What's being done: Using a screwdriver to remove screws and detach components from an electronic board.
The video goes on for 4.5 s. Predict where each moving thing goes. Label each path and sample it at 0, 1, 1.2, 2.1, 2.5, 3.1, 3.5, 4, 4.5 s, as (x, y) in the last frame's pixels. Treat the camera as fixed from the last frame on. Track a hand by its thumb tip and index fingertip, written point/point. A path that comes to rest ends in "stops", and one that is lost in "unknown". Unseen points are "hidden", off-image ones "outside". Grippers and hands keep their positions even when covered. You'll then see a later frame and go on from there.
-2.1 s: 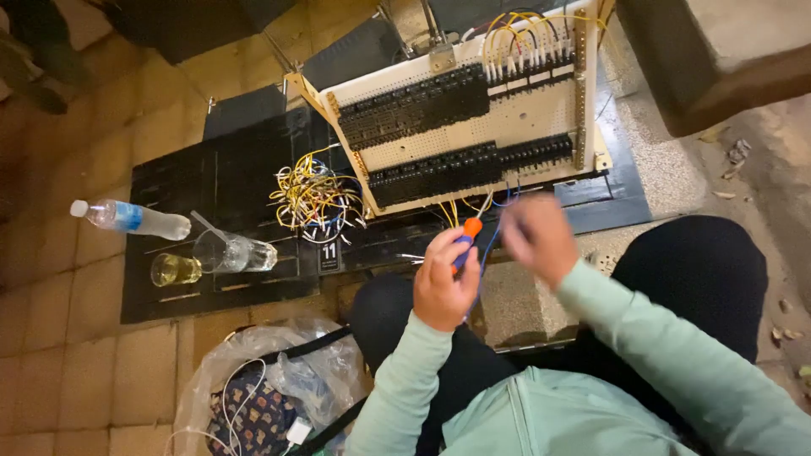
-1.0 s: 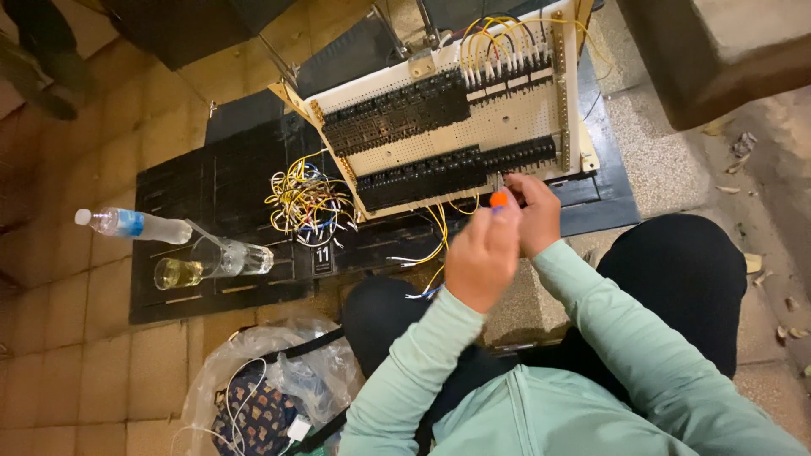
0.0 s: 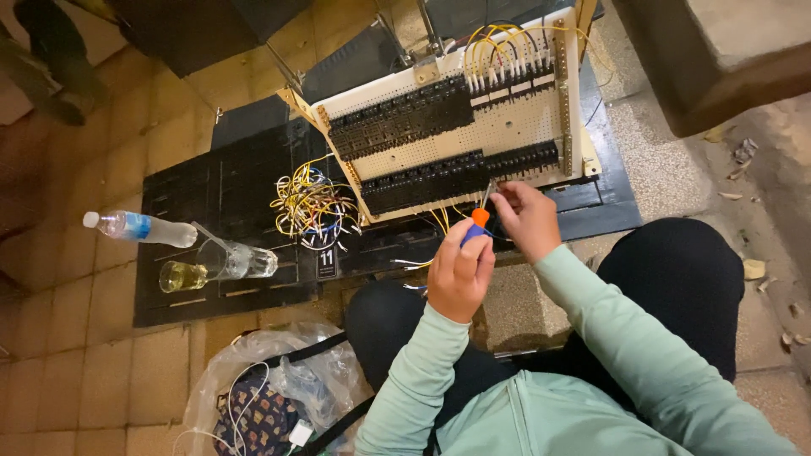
orange and blue screwdriver: (479, 218) (491, 243) (464, 234) (470, 222) (468, 222) (476, 220) (462, 220) (462, 228) (470, 222)
blue wires with white tips: (494, 228) (481, 226) (486, 227) (515, 282) (516, 284) (516, 283) (520, 284) (519, 284) (512, 283)
left hand: (487, 243)/(485, 239) (499, 266)/(487, 251) (470, 259)/(459, 248) (478, 244)/(469, 235) (475, 244)/(466, 236) (494, 241)/(480, 218) (477, 241)/(462, 229) (470, 250)/(463, 241) (481, 243)/(473, 236)
right hand: (494, 197)/(500, 188) (497, 221)/(494, 219) (490, 203)/(493, 196) (481, 199)/(481, 198) (482, 200)/(480, 199) (481, 200)/(480, 197) (495, 194)/(493, 198) (486, 202)/(488, 195) (477, 201)/(477, 198)

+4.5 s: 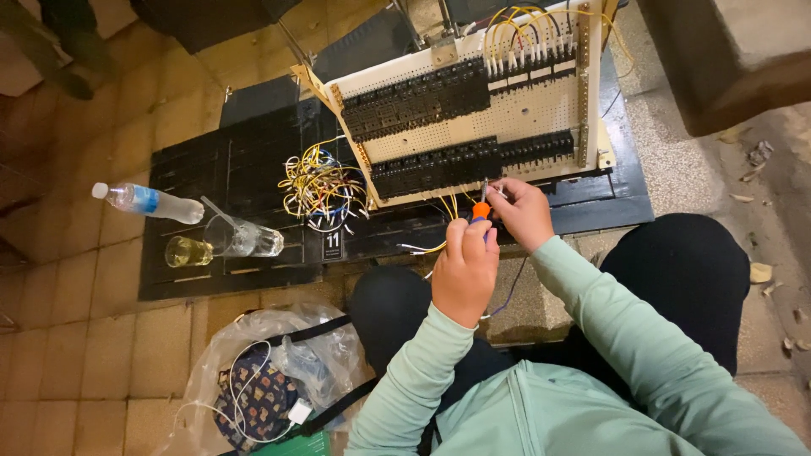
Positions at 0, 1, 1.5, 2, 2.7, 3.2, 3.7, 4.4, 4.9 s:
orange and blue screwdriver: (482, 210) (480, 212) (486, 241) (467, 233) (337, 192) (448, 207) (464, 206) (479, 207) (482, 209)
blue wires with white tips: (518, 275) (520, 278) (545, 201) (475, 222) (340, 202) (334, 220) stops
left hand: (491, 232)/(484, 225) (499, 235)/(490, 213) (504, 259)/(501, 244) (502, 235)/(500, 247) (333, 154)/(336, 167) (434, 200)/(433, 193) (467, 221)/(462, 214) (499, 235)/(490, 209) (497, 229)/(498, 221)
right hand: (488, 191)/(487, 188) (488, 204)/(488, 201) (567, 177)/(568, 191) (488, 193)/(483, 198) (490, 198)/(484, 188) (482, 184)/(487, 184) (481, 187)/(485, 188) (485, 188)/(486, 184) (481, 195)/(487, 191)

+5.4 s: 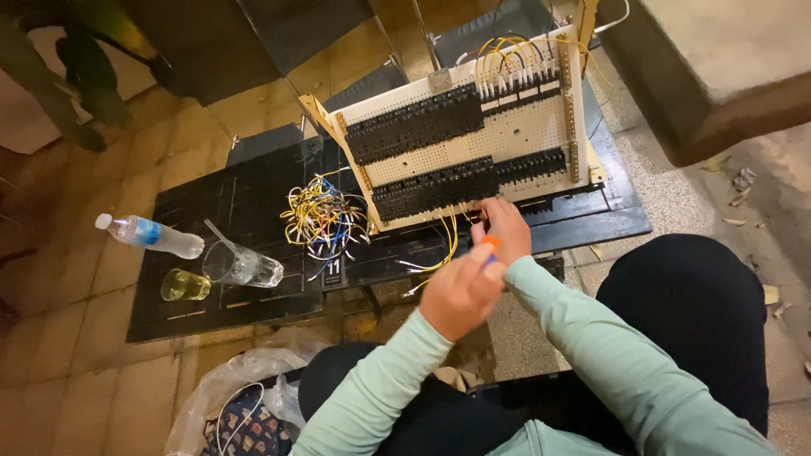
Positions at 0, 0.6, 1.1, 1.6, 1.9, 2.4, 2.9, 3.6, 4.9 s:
orange and blue screwdriver: (489, 243) (450, 222) (462, 214) (434, 217) (443, 214) (456, 215) (446, 220) (433, 223) (436, 221)
left hand: (499, 276)/(499, 263) (454, 235)/(448, 230) (477, 233)/(468, 204) (432, 226)/(424, 217) (446, 225)/(441, 218) (475, 232)/(459, 217) (458, 232)/(445, 224) (440, 231)/(428, 229) (437, 236)/(438, 234)
right hand: (481, 226)/(479, 209) (467, 213)/(471, 210) (476, 220)/(475, 221) (457, 235)/(474, 246) (462, 218)/(472, 218) (473, 204)/(477, 205) (466, 216)/(469, 223) (550, 160)/(541, 160) (455, 217)/(459, 218)

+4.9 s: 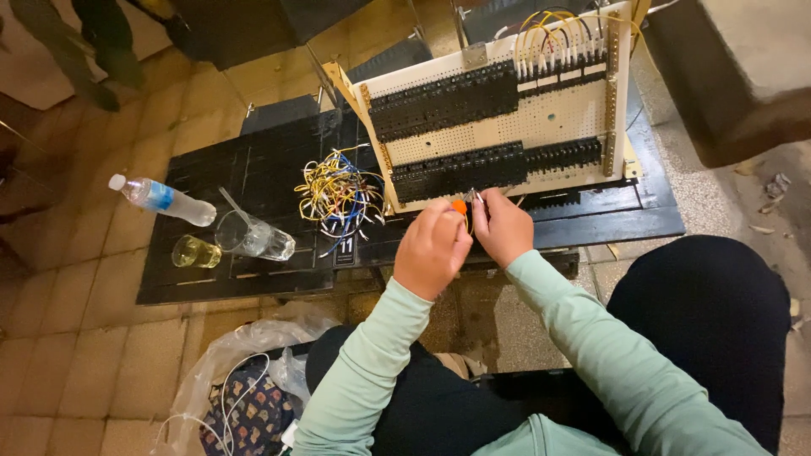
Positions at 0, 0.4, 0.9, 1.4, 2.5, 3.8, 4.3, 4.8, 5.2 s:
orange and blue screwdriver: (459, 206) (469, 205) (462, 214) (454, 208) (463, 208) (442, 208) (453, 214) (445, 214) (437, 212)
bunch of yellow wires with white tips: (470, 222) (483, 201) (481, 210) (470, 229) (515, 210) (464, 228) (473, 206) (467, 224) (464, 230)
left hand: (459, 222)/(460, 220) (489, 216)/(469, 208) (473, 225)/(454, 218) (463, 215)/(445, 216) (482, 220)/(475, 206) (448, 217)/(439, 210) (469, 220)/(449, 214) (449, 222)/(440, 208) (440, 219)/(431, 216)

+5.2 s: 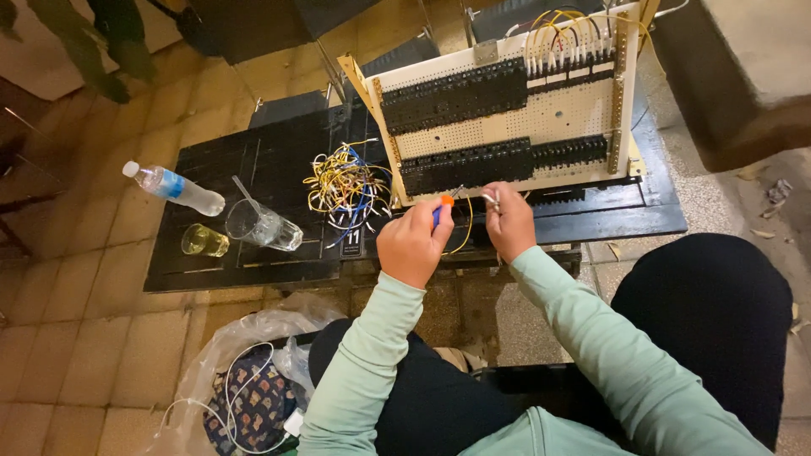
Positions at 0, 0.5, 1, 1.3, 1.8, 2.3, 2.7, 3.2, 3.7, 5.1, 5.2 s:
orange and blue screwdriver: (446, 201) (453, 200) (448, 202) (443, 200) (441, 203) (438, 201) (441, 203) (449, 205) (430, 203) (438, 197) (446, 198)
bunch of yellow wires with white tips: (471, 220) (472, 213) (482, 207) (472, 209) (477, 207) (471, 204) (468, 206) (466, 216) (460, 214) (460, 219) (463, 222)
left hand: (449, 208)/(439, 205) (462, 206)/(446, 191) (455, 212)/(441, 207) (446, 209)/(437, 209) (439, 209)/(434, 211) (439, 208)/(432, 210) (451, 200)/(440, 197) (457, 218)/(446, 200) (430, 212)/(418, 208) (443, 207)/(437, 183) (451, 200)/(439, 195)
right hand: (489, 197)/(485, 194) (471, 206)/(470, 198) (474, 203)/(480, 199) (463, 209)/(467, 199) (462, 207)/(477, 204) (460, 203)/(462, 195) (458, 207)/(470, 208) (452, 218)/(463, 208) (452, 218)/(464, 214) stops

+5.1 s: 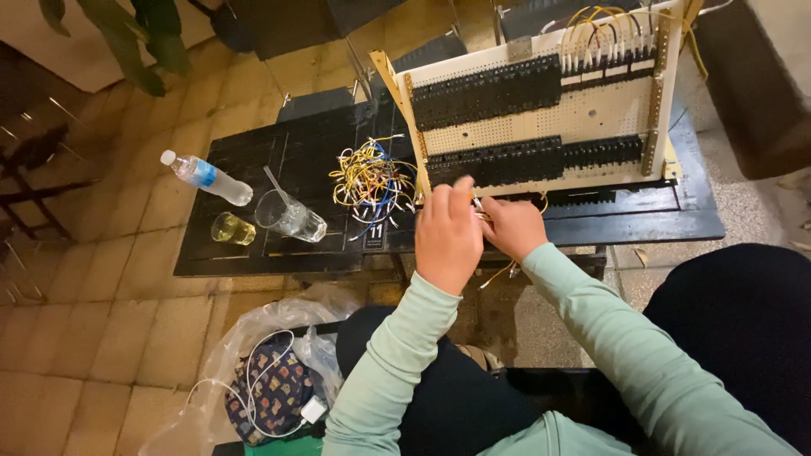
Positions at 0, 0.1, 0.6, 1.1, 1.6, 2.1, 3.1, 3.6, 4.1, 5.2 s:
orange and blue screwdriver: (466, 194) (474, 195) (474, 196) (323, 237) (323, 209) (370, 172) (592, 94) (573, 92) (572, 97) (596, 97)
bunch of yellow wires with white tips: (485, 218) (488, 220) (493, 233) (422, 191) (371, 171) stops
black wire with white tips: (630, 15) (630, 15) (630, 15) hidden hidden hidden (564, 48) (564, 50) outside (563, 48)
left hand: (471, 204)/(467, 179) (479, 198)/(467, 191) (479, 197)/(467, 189) (287, 281)/(289, 279) (289, 236)/(287, 237) (350, 195)/(333, 192) (601, 129)/(615, 100) (578, 129)/(600, 78) (572, 126)/(571, 109) (598, 133)/(625, 88)
right hand: (479, 222)/(493, 219) (479, 218)/(489, 216) (483, 231)/(497, 233) (409, 159)/(404, 169) (365, 159)/(379, 146) (454, 127)/(449, 120) (563, 59)/(555, 65) (564, 53)/(553, 59) outside/(591, 4) (575, 48)/(564, 53)

